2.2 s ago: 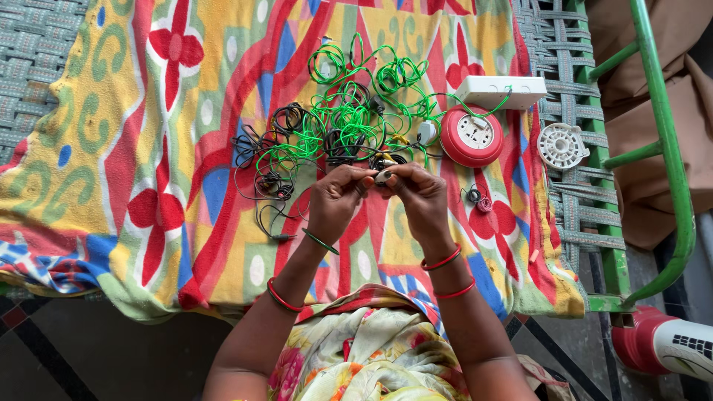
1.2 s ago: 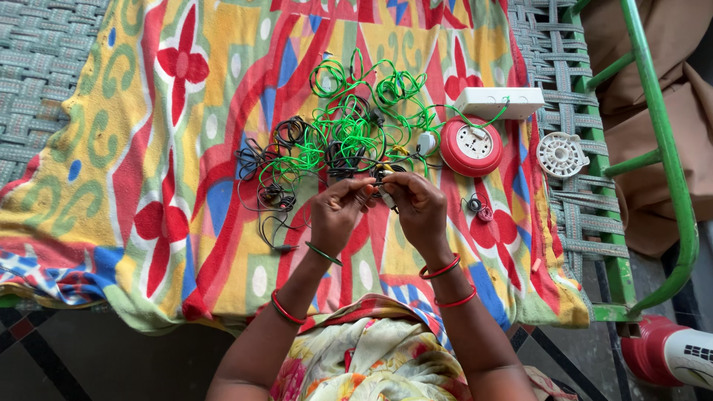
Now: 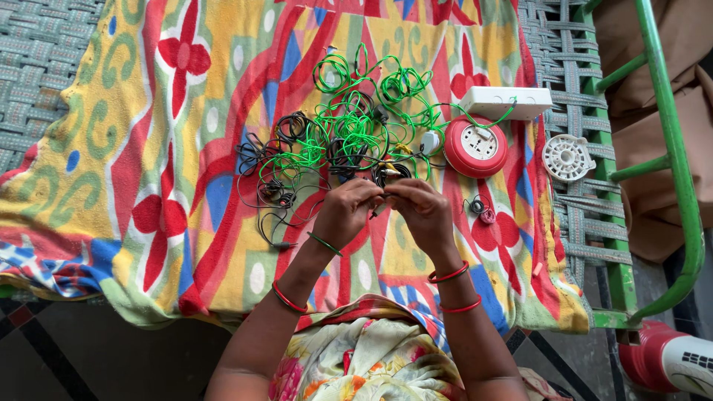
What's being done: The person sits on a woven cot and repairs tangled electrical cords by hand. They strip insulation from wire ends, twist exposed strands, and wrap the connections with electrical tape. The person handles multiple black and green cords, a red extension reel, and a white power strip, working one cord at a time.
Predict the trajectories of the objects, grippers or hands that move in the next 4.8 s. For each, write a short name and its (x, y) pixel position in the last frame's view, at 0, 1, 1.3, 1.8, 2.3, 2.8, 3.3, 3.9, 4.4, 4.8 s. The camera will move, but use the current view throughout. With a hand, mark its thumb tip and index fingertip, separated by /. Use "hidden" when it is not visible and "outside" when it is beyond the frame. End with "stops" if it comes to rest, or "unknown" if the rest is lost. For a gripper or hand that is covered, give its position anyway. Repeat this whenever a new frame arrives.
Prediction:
left hand: (377, 201)/(381, 193) (367, 194)/(372, 183) (371, 189)/(370, 180) (366, 196)/(367, 186) (352, 183)/(356, 184) (367, 191)/(372, 185) (365, 197)/(366, 185) (359, 197)/(365, 181) (372, 201)/(375, 195) (363, 206)/(365, 195)
right hand: (391, 202)/(389, 191) (389, 190)/(387, 185) (394, 190)/(391, 183) (379, 196)/(374, 186) (382, 198)/(379, 190) (396, 189)/(390, 183) (382, 198)/(372, 187) (380, 195)/(377, 179) (389, 191)/(386, 189) (377, 203)/(372, 193)

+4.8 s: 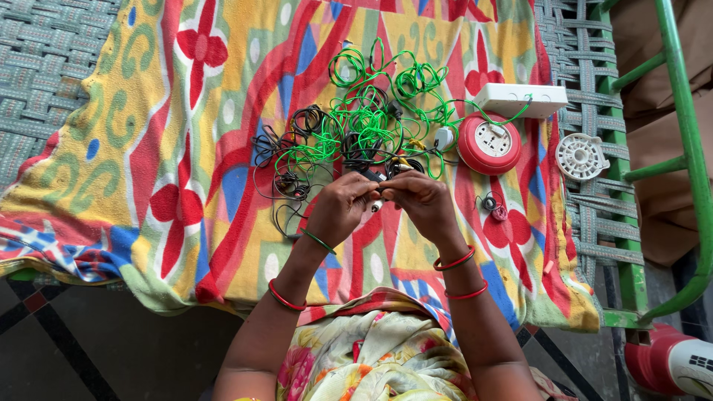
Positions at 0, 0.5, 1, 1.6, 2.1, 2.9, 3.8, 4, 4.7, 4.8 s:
coiled black cord with white plug: (379, 195) (371, 192) (388, 185) (379, 190) (373, 194) (378, 190) (385, 189) stops
left hand: (374, 196)/(376, 186) (359, 189)/(367, 179) (374, 187)/(379, 178) (363, 190)/(372, 177) (353, 194)/(366, 178) (365, 192)/(376, 176) (374, 189)/(379, 178) (373, 184)/(376, 173) (374, 178)/(377, 168) (376, 186)/(378, 172)
right hand: (387, 194)/(383, 184) (382, 195)/(377, 187) (398, 184)/(397, 181) (386, 186)/(383, 181) (384, 190)/(379, 179) (388, 189)/(386, 178) (395, 184)/(393, 174) (396, 182)/(392, 173) (393, 186)/(387, 177) (390, 186)/(387, 173)

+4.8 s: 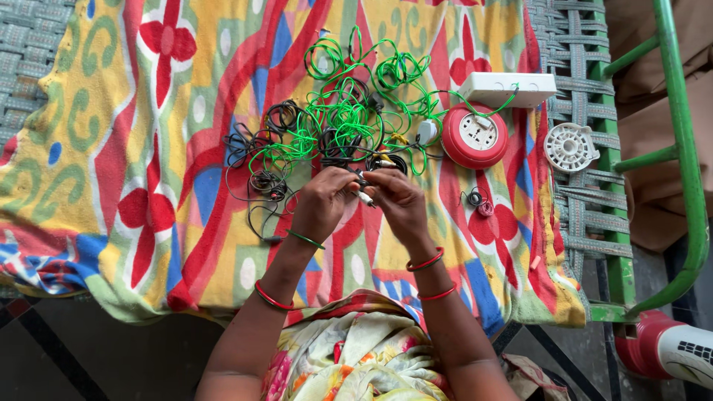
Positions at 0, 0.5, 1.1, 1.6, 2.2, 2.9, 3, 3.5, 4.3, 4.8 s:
coiled black cord with white plug: (361, 188) (368, 183) (367, 185) (368, 189) (373, 193) (380, 184) (381, 180) (385, 182) (377, 190) (376, 196)
left hand: (355, 190)/(356, 176) (356, 182)/(358, 174) (356, 187)/(356, 174) (354, 192)/(361, 176) (364, 195)/(370, 182) (364, 189)/(372, 178) (367, 191)/(373, 178) (373, 192)/(373, 178) (362, 193)/(369, 178) (368, 197)/(372, 187)
right hand: (369, 190)/(366, 176) (379, 185)/(376, 178) (382, 180)/(375, 173) (372, 183)/(371, 176) (384, 191)/(382, 179) (396, 178)/(393, 167) (396, 181)/(392, 169) (396, 181)/(392, 167) (386, 186)/(384, 176) (383, 195)/(379, 181)

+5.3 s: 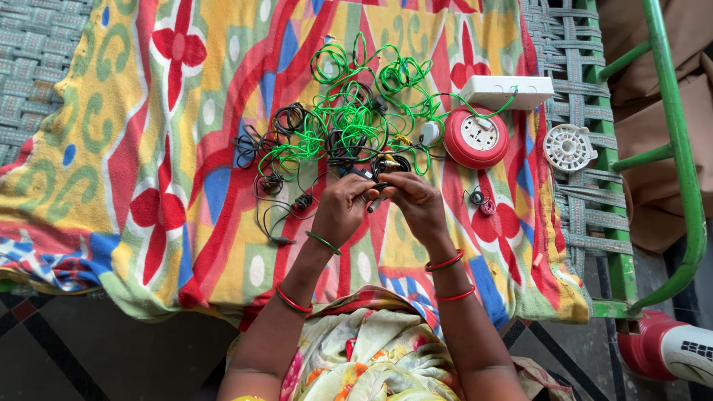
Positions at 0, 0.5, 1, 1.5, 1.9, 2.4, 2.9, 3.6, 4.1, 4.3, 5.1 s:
coiled black cord with white plug: (377, 193) (388, 179) (386, 192) (400, 182) (387, 190) (385, 184) (389, 188) (379, 195) (385, 186) (379, 192) (382, 187)
left hand: (371, 191)/(375, 182) (380, 188)/(381, 177) (380, 192)/(382, 184) (387, 190)/(388, 178) (377, 189)/(380, 181) (374, 177)/(375, 171) (379, 181)/(381, 176) (376, 185)/(375, 185) stops
right hand: (387, 191)/(383, 176) (405, 176)/(395, 171) (393, 190)/(390, 178) (411, 180)/(406, 179) (399, 191)/(392, 182) (397, 188)/(391, 181) (397, 186)/(392, 182) (386, 190)/(382, 179) (402, 181)/(394, 172) (392, 189)/(384, 183) (398, 181)/(390, 177)

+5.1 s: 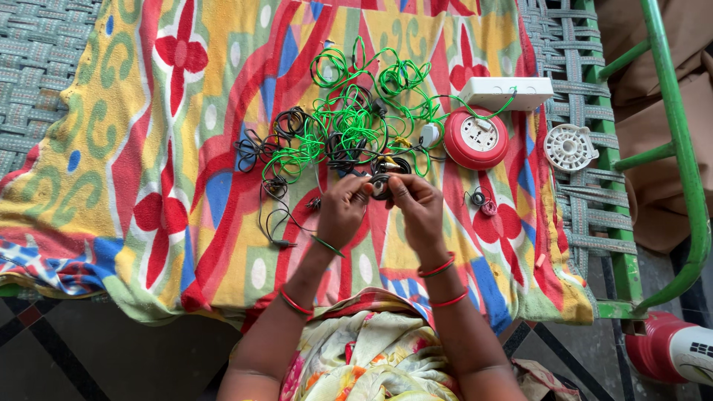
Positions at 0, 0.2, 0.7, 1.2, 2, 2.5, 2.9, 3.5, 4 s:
coiled black cord with white plug: (380, 187) (378, 195) (376, 194) (382, 177) (380, 209) (381, 185) (368, 184) (383, 176) (385, 192)
left hand: (372, 185)/(370, 178) (367, 189)/(371, 184) (368, 190)/(372, 178) (373, 178)/(372, 173) (370, 203)/(375, 197) (370, 185)/(372, 168) (360, 189)/(359, 168) (371, 183)/(378, 163) (388, 189)/(388, 180)
right hand: (396, 182)/(388, 178) (392, 194)/(384, 193) (385, 196)/(377, 195) (397, 183)/(383, 177) (385, 213)/(383, 206) (391, 184)/(385, 173) (377, 188)/(369, 178) (396, 170)/(391, 160) (400, 189)/(395, 174)

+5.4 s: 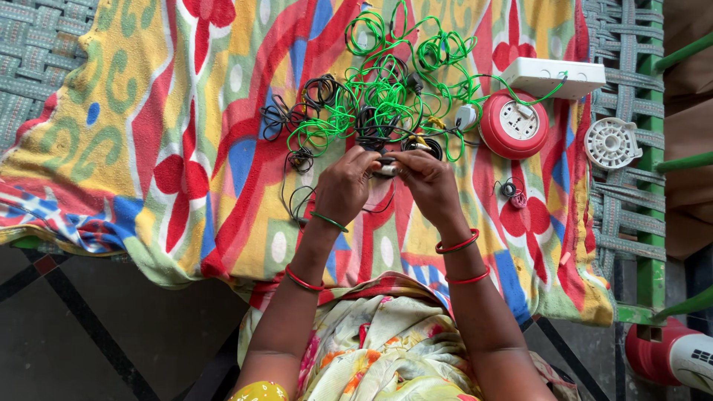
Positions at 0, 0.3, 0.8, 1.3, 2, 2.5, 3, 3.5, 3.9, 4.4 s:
coiled black cord with white plug: (385, 167) (390, 164) (385, 173) (391, 171) (391, 187) (399, 180) (400, 172) (390, 168) (398, 146) (395, 165)
left hand: (371, 166)/(376, 155) (378, 164)/(380, 150) (365, 171)/(371, 159) (380, 170)/(380, 157) (383, 181)/(384, 177) (396, 181)/(391, 169) (395, 172)/(397, 157) (385, 165)/(388, 161) (391, 155)/(390, 144) (385, 167)/(386, 157)
right hand: (393, 168)/(389, 153) (397, 162)/(391, 147) (396, 171)/(382, 164) (400, 166)/(393, 159) (395, 186)/(391, 168) (406, 171)/(403, 162) (417, 165)/(411, 152) (402, 163)/(394, 145) (406, 143)/(406, 132) (403, 165)/(392, 146)

